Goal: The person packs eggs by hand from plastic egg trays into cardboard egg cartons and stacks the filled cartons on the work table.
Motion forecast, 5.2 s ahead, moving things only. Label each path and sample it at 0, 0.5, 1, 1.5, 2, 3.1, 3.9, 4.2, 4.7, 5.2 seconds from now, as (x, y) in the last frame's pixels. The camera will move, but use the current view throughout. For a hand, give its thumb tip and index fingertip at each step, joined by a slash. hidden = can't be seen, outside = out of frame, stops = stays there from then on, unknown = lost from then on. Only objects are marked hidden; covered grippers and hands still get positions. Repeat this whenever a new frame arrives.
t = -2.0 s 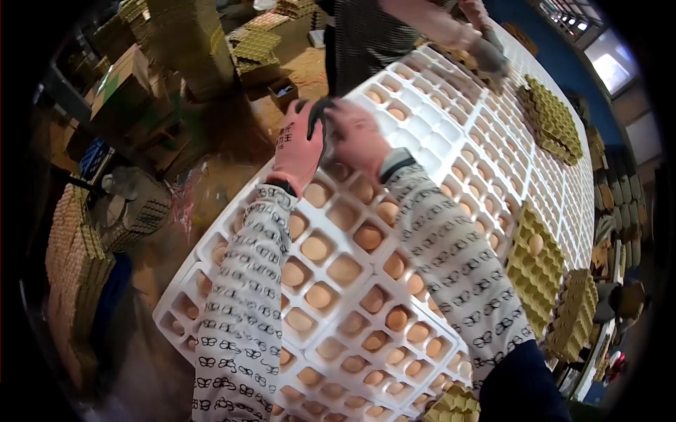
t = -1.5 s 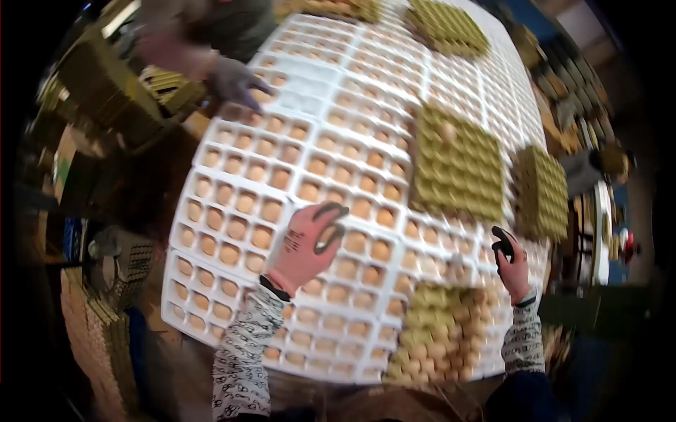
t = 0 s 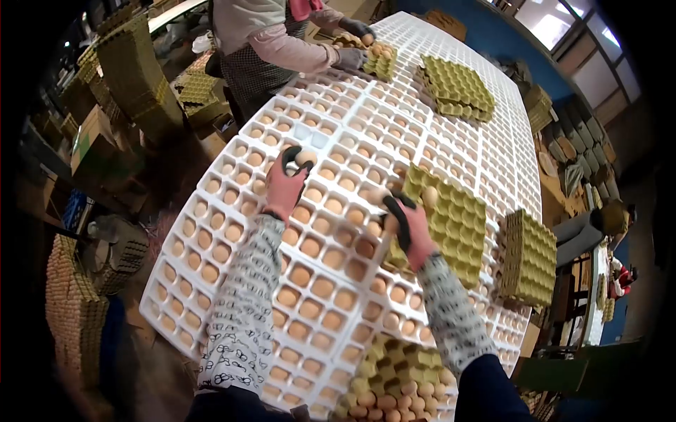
green cardboard egg carton partly filled with eggs: (399, 385) (399, 385) (399, 385) (400, 388) (388, 372) (237, 237) stops
pale brown egg: (305, 158) (307, 122) hidden hidden hidden hidden hidden hidden hidden hidden
handful of brown eggs: (384, 210) (373, 175) (446, 371) hidden hidden hidden hidden hidden hidden hidden
left hand: (309, 173)/(301, 156) (312, 124)/(306, 115) (327, 372)/(335, 347) (366, 419)/(345, 397) (326, 394)/(328, 382) (329, 343)/(324, 319) outside (519, 391)/(519, 381) (539, 307)/(525, 302) (536, 300)/(530, 295)
right hand: (391, 203)/(385, 198) (375, 152)/(365, 149) (438, 376)/(456, 358) (437, 406)/(444, 391) (435, 387)/(439, 372) (455, 401)/(460, 391) outside outside (531, 385)/(528, 384) (543, 311)/(541, 311)

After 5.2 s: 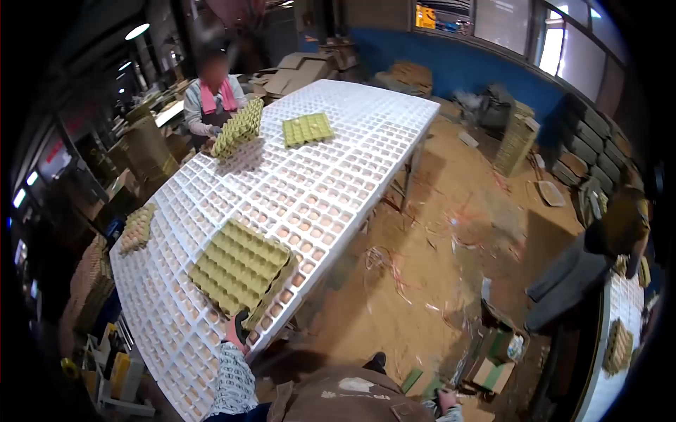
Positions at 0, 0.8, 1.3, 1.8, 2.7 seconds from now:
stack of empty green egg cartons: (242, 270) (226, 189) (219, 168) (193, 150) (215, 136)
left hand: (240, 316)/(244, 311) (250, 222)/(246, 222) (240, 209)/(233, 211) (193, 171)/(189, 174) (279, 143)/(272, 141)
right hand: (437, 393)/(440, 393) (426, 241)/(427, 242) (356, 164)/(355, 157) (340, 184)/(340, 171) (339, 179)/(340, 169)

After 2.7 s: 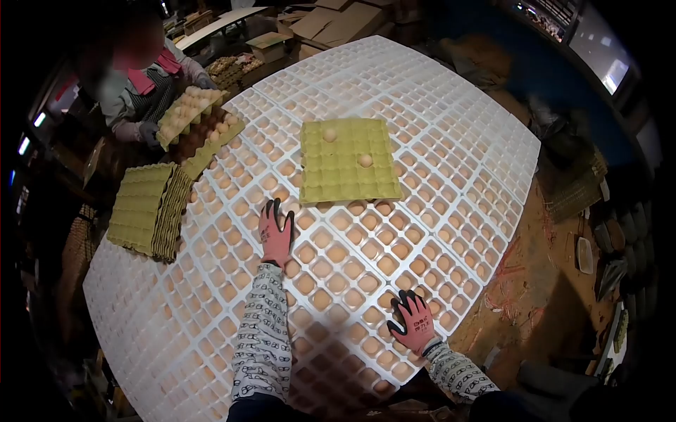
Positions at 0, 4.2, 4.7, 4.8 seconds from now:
left hand: (286, 215)/(273, 202) (306, 411)/(287, 418) stops
right hand: (392, 329)/(399, 304) (471, 250)/(480, 228) (450, 241)/(446, 226) (430, 249)/(426, 233)

